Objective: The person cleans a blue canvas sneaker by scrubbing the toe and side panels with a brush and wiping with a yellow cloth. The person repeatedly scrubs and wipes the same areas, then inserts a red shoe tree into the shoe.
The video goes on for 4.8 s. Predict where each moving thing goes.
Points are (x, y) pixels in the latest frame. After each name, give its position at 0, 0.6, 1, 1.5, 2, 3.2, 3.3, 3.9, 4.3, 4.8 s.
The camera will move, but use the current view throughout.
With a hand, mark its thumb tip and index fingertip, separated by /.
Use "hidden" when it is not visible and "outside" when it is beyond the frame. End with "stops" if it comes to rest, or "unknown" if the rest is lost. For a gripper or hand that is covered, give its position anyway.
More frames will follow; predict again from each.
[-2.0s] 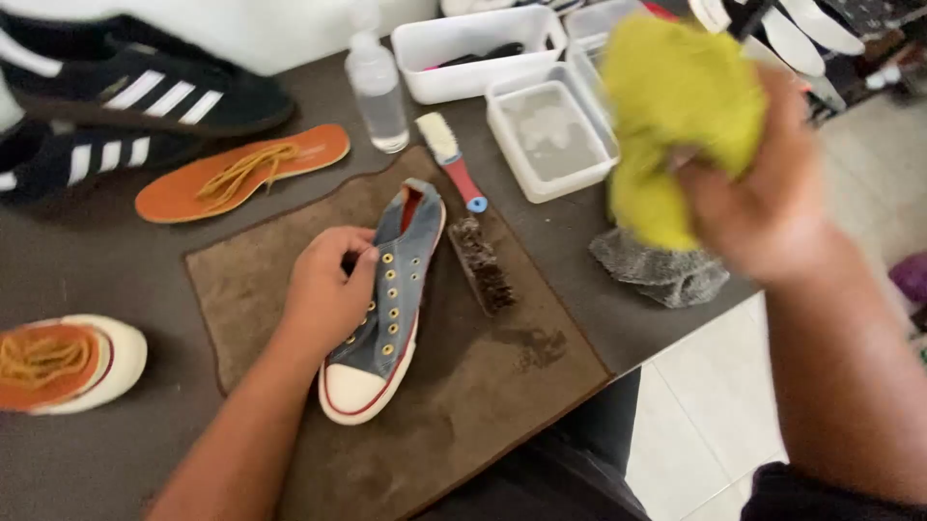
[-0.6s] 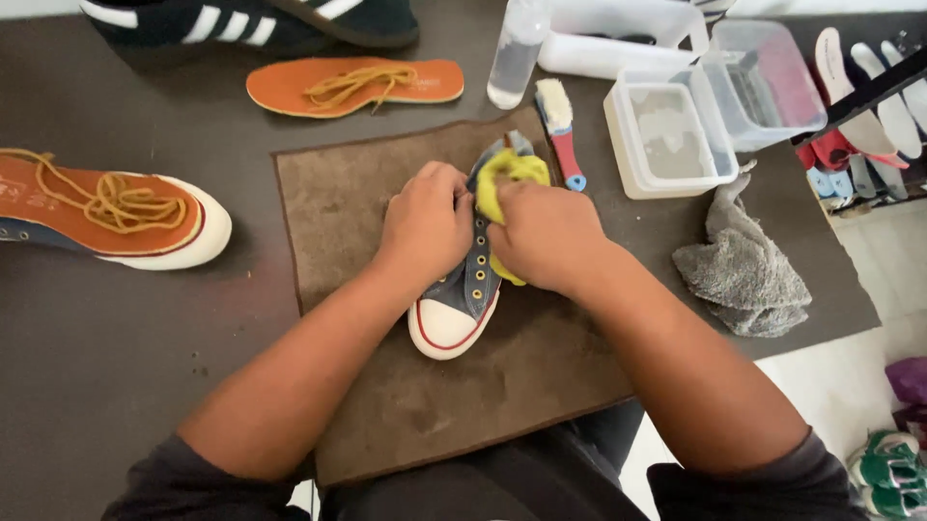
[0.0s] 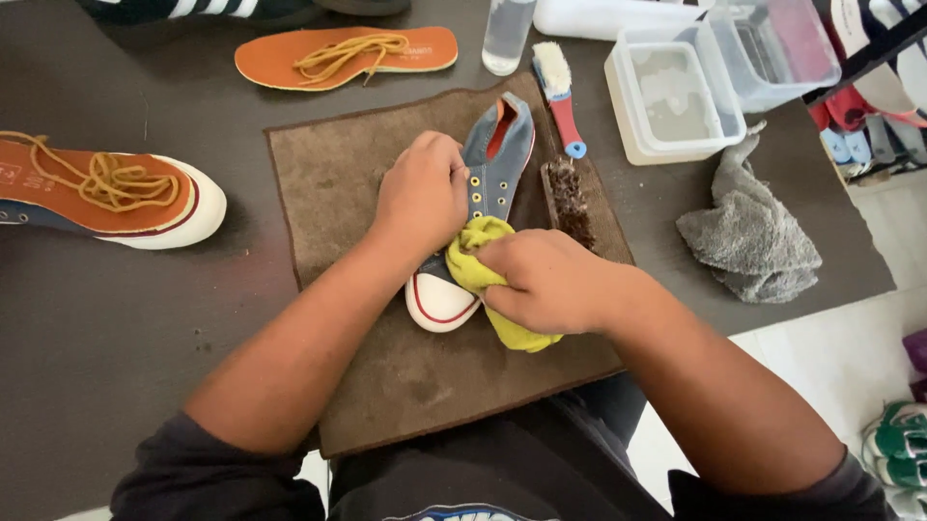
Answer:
blue canvas sneaker with white toe cap: (475, 210) (473, 222) (487, 223) (483, 224) (511, 209) (467, 189) (462, 188) (455, 186) (446, 186) (444, 185)
yellow cloth: (495, 278) (657, 282) outside (842, 203) (855, 235) stops
wooden brush with dark bristles: (568, 204) (568, 204) (568, 204) (568, 204) (568, 204) (568, 204) (568, 204) (568, 204) (568, 213) (738, 94)
left hand: (460, 173)/(453, 181) (460, 172)/(457, 182) (484, 170)/(481, 177) (544, 164)/(481, 127) (569, 204)/(531, 131) (499, 297)/(487, 247) (498, 293)/(480, 248) (505, 274)/(490, 271) (494, 264)/(495, 274) (495, 280)/(492, 275)
right hand: (487, 289)/(506, 293) (703, 292)/(685, 252) outside (853, 203)/(897, 173) (619, 287)/(640, 257) (640, 297)/(648, 265) (640, 299)/(649, 265) (609, 301)/(633, 255) (554, 262)/(610, 231) (787, 61)/(783, 74)

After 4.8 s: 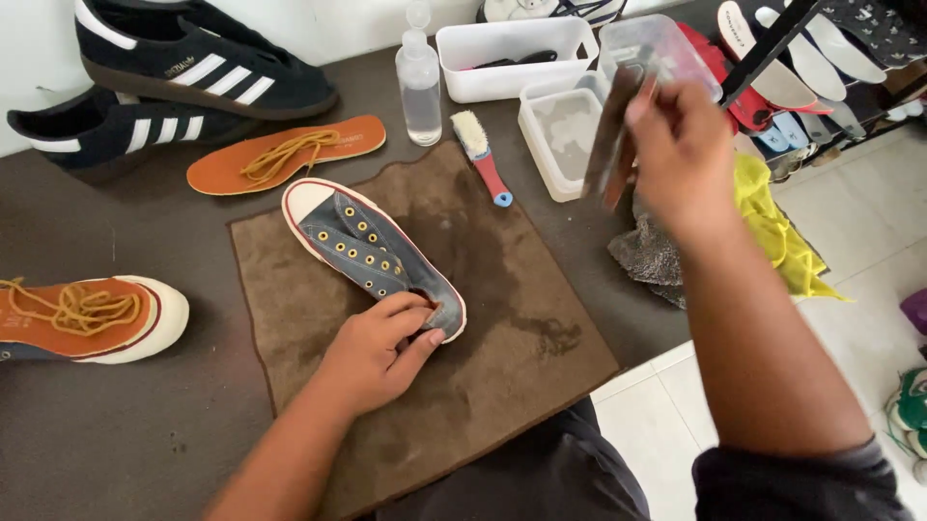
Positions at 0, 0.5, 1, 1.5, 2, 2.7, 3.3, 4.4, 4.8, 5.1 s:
wooden brush with dark bristles: (617, 133) (578, 133) (586, 108) (615, 56) (621, 70) (651, 43) (609, 105) (458, 324) (457, 328) (458, 317)
left hand: (433, 334)/(433, 329) (432, 339)/(427, 335) (432, 338)/(430, 332) (433, 336)/(432, 334) (433, 328)/(419, 350) (429, 324)/(418, 350) (436, 320)/(413, 346) (439, 309)/(456, 302) (431, 307)/(453, 298) (429, 306)/(453, 299)
right hand: (638, 106)/(641, 114) (569, 134)/(589, 133) (580, 106)/(597, 71) (608, 67)/(646, 19) (627, 77)/(666, 10) (655, 66)/outside (614, 117)/(631, 51) (435, 380)/(444, 298) (439, 380)/(431, 310) (447, 369)/(436, 299)

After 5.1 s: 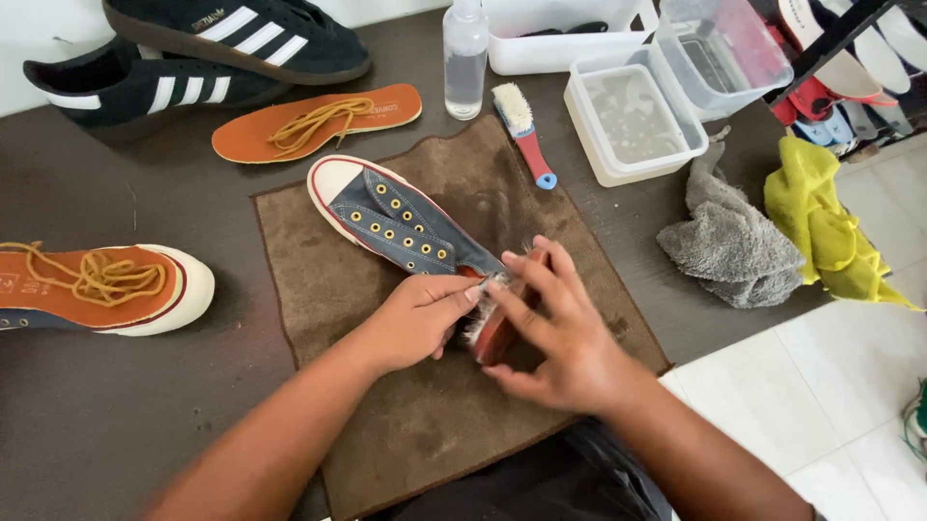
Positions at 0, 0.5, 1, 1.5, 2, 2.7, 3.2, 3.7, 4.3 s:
wooden brush with dark bristles: (503, 307) (535, 274) (524, 282) (507, 288) (534, 266) (553, 258) (522, 278) (507, 285) (542, 257)
left hand: (469, 293)/(492, 286) (464, 294)/(473, 294) (471, 280)/(471, 291) (477, 272)/(486, 272) (472, 274)/(488, 282) (471, 271)/(485, 280) (471, 279)/(484, 290) (469, 284)/(464, 306) (471, 291)/(466, 303)
right hand: (487, 361)/(485, 286) (501, 328)/(524, 251) (494, 327)/(511, 258) (477, 339)/(493, 273) (499, 307)/(519, 242) (505, 299)/(541, 232) (489, 322)/(512, 250) (487, 350)/(518, 255) (532, 305)/(554, 217)

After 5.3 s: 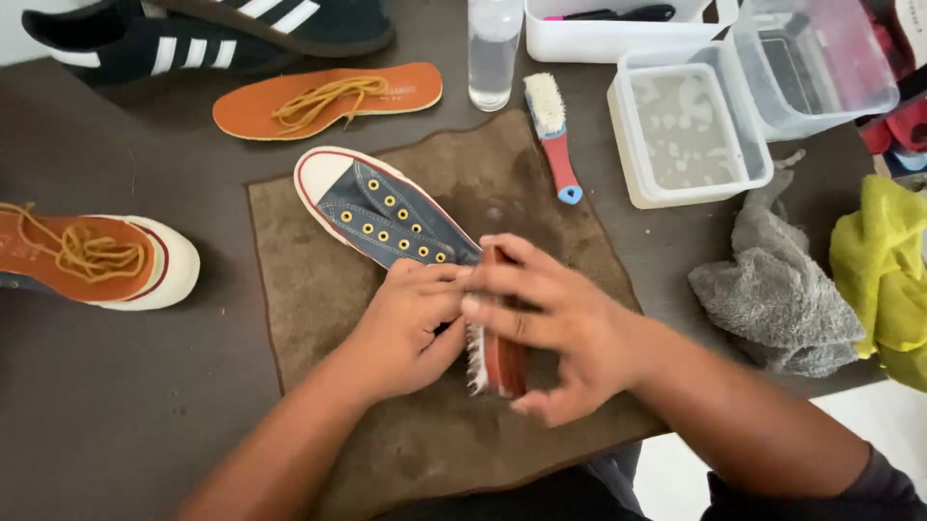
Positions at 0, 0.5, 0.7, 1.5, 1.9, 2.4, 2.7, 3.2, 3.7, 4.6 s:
wooden brush with dark bristles: (495, 321) (510, 264) (491, 293) (491, 331) (511, 274) (496, 323) (494, 326) (504, 309) (527, 257) (522, 266)
left hand: (464, 306)/(480, 318) (473, 316)/(456, 333) (466, 315)/(463, 325) (464, 312)/(468, 321) (464, 310)/(462, 323) (463, 310)/(453, 329) (467, 311)/(457, 326) (463, 310)/(442, 330) (465, 307)/(451, 324) (465, 310)/(453, 328)
right hand: (515, 400)/(463, 309) (509, 317)/(495, 222) (499, 346)/(467, 263) (504, 411)/(464, 347) (497, 318)/(486, 250) (500, 392)/(472, 344) (498, 401)/(469, 354) (503, 390)/(487, 327) (505, 316)/(503, 248) (498, 327)/(498, 268)

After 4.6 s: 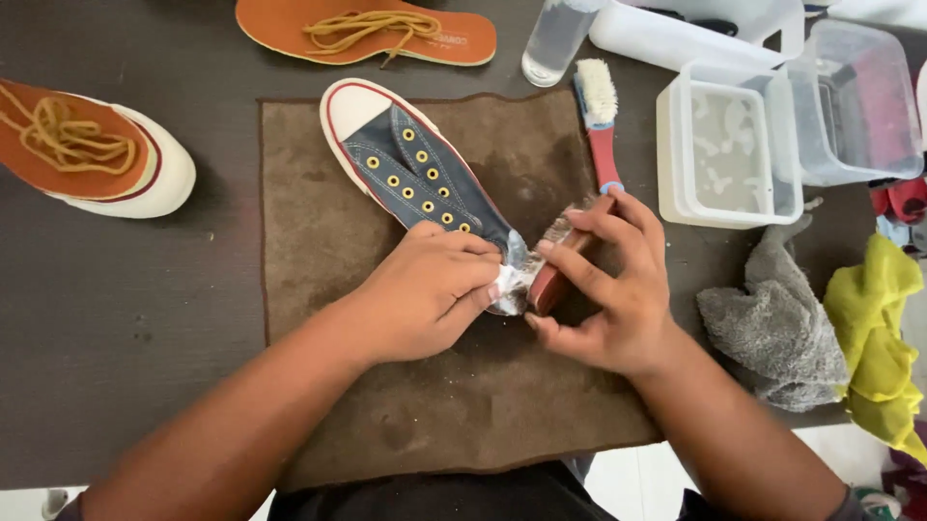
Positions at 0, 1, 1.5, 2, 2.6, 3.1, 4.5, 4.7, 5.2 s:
wooden brush with dark bristles: (568, 253) (522, 307) (566, 253) (544, 285) (546, 290) (515, 315) (557, 282) (565, 280) (534, 293)
right hand: (529, 311)/(542, 251) (497, 381)/(494, 324) (533, 313)/(545, 244) (524, 348)/(518, 285) (514, 347)/(515, 302) (476, 374)/(476, 345) (514, 316)/(520, 304) (531, 342)/(525, 301) (522, 365)/(512, 313)

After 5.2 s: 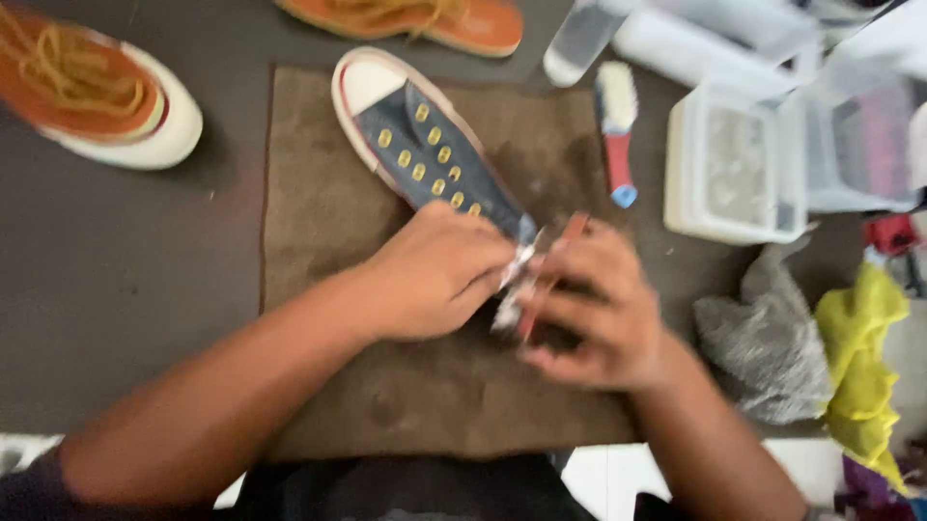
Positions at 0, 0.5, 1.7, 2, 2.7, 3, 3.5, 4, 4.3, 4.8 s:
blue canvas sneaker with white toe cap: (435, 166) (436, 170) (445, 188) (447, 204) (437, 196) (437, 203) (449, 203) (463, 204) stops
wooden brush with dark bristles: (543, 282) (565, 281) (581, 305) (603, 258) (564, 264) (572, 268) (627, 245) (642, 254) (645, 249) (600, 268)
left hand: (506, 265)/(486, 288) (504, 269)/(480, 292) (558, 229)/(547, 242) (562, 216)/(560, 238) (555, 217)/(553, 239) (553, 222)/(554, 243) stops
right hand: (524, 354)/(520, 300) (529, 342)/(527, 304) (515, 349)/(555, 316) (541, 291)/(572, 252) (514, 313)/(524, 278) (518, 314)/(527, 285) (560, 270)/(586, 237) (582, 289)/(595, 252) (588, 285)/(611, 247) (555, 330)/(557, 289)

